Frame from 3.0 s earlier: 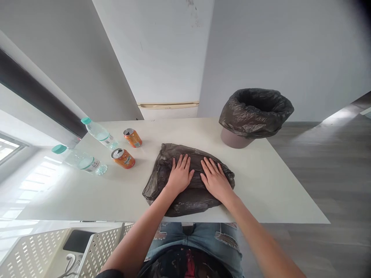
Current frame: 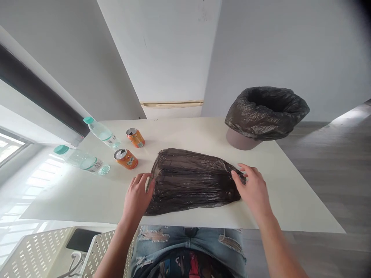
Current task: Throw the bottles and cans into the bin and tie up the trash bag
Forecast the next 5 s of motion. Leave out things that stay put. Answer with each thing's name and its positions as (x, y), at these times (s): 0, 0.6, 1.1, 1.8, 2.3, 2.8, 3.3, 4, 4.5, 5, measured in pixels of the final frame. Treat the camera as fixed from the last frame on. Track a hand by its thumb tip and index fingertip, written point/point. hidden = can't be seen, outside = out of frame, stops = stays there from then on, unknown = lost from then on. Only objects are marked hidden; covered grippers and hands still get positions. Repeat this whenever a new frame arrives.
loose black trash bag: (191, 180) (192, 182) (195, 195) (193, 191) (189, 199) (194, 201) (192, 190) (185, 191) (187, 190) (189, 189)
left hand: (153, 180)/(152, 176) (161, 225)/(161, 208) (148, 217)/(155, 217) (153, 181)/(154, 181) (153, 182)/(159, 178) (197, 222)/(193, 181) (166, 197)/(166, 177) (208, 203)/(208, 178) (161, 196)/(158, 176) (163, 202)/(155, 175)
right hand: (234, 172)/(237, 165) (225, 219)/(223, 199) (242, 224)/(235, 226) (236, 203)/(235, 197) (229, 191)/(225, 185) (205, 219)/(199, 187) (223, 209)/(220, 182) (203, 192)/(204, 173) (205, 193)/(206, 174) (245, 182)/(248, 175)

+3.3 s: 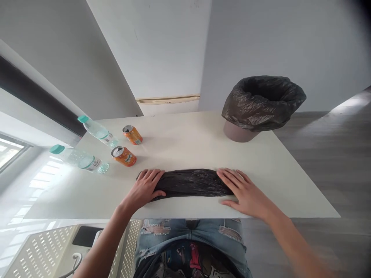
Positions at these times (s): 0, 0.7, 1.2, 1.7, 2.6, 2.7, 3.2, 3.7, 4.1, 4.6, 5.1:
loose black trash bag: (190, 183) (183, 185) (185, 184) (187, 183) (196, 171) (204, 170) (185, 181) (183, 186) (185, 188) (181, 181) (182, 183)
left hand: (165, 192)/(164, 172) (206, 195)/(205, 171) (160, 191)/(155, 172) (162, 197)/(153, 171) (178, 190)/(174, 177) (178, 190)/(174, 176) (182, 187)/(178, 174) (168, 183)/(175, 172) (185, 192)/(190, 174) (183, 190)/(182, 172) (185, 193)/(182, 172)
right hand: (221, 199)/(217, 174) (201, 184)/(201, 166) (203, 186)/(203, 167) (242, 173)/(245, 166) (223, 152)/(220, 150) (236, 153)/(229, 148) (195, 180)/(188, 175) (184, 189)/(182, 167) (189, 179)/(187, 163) (183, 189)/(180, 173) (189, 182)/(188, 167)

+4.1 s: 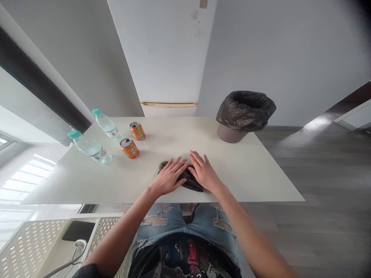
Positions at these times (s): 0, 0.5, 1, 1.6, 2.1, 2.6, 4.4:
left hand: (186, 180)/(190, 164) (183, 180)/(183, 165) (185, 182)/(183, 164) (185, 181)/(184, 166) (182, 180)/(183, 167) (165, 173)/(162, 165) (168, 163)/(170, 166)
right hand: (189, 169)/(187, 157) (183, 178)/(181, 165) (188, 173)/(188, 161) (189, 173)/(187, 162) (191, 173)/(188, 161) (203, 168)/(200, 165) (203, 170)/(197, 164)

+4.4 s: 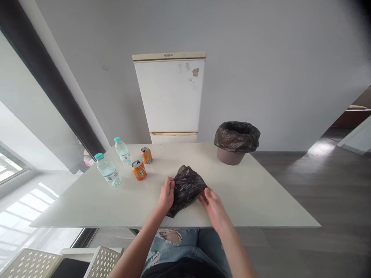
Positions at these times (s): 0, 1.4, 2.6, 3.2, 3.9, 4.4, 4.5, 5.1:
loose black trash bag: (187, 189) (200, 197) (188, 194) (191, 195) (247, 189) (249, 187) (249, 187) (256, 191)
left hand: (173, 180)/(175, 185) (190, 205)/(194, 197) (177, 199)/(183, 183) (178, 192)/(182, 183) (178, 194)/(183, 187) (178, 195)/(183, 188) (178, 196)/(183, 188) (178, 197)/(185, 193)
right hand: (205, 186)/(201, 182) (213, 189)/(212, 179) (182, 206)/(178, 190) (188, 202)/(185, 190) (244, 188)/(249, 183) (228, 192)/(223, 181) (228, 191)/(226, 180) (239, 152)/(238, 143)

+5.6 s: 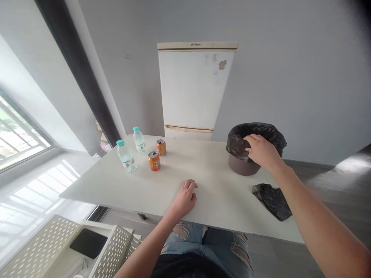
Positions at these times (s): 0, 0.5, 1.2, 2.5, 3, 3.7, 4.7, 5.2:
small bin with black liner: (252, 148) (198, 156) stops
clear plastic bottle with teal cap: (126, 157) (126, 157) (125, 156) (206, 145) (203, 147) (198, 150) stops
clear plastic bottle with teal cap: (140, 141) (140, 141) (140, 141) (140, 141) (140, 141) (140, 141) (198, 113) (192, 145)
left hand: (191, 196)/(198, 189) (179, 187)/(183, 188) (132, 159)/(115, 154) (201, 150)/(201, 138) (187, 148)/(191, 150) (147, 112)/(144, 107) (192, 93)/(189, 87) (191, 142)/(193, 138)
right hand: (246, 147)/(241, 142) (201, 161)/(193, 156) (220, 160)/(219, 168) (215, 163)/(215, 170) stops

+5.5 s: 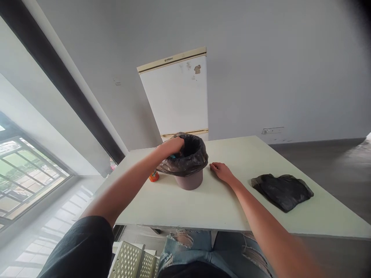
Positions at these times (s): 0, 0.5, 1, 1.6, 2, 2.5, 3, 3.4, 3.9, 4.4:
orange soda can: (154, 176) (154, 176) (150, 173) (183, 145) hidden hidden hidden hidden hidden hidden
orange soda can: (157, 162) (157, 162) (157, 162) (157, 162) (157, 162) (157, 162) (156, 158) (146, 126) (187, 147) hidden
left hand: (179, 155)/(182, 153) (134, 137)/(132, 135) (152, 170)/(147, 169) (186, 148)/(185, 135) (186, 154)/(191, 146) (144, 145)/(142, 141) (155, 155)/(153, 153) (145, 126)/(130, 118) (191, 146)/(188, 134) (170, 140)/(166, 137)

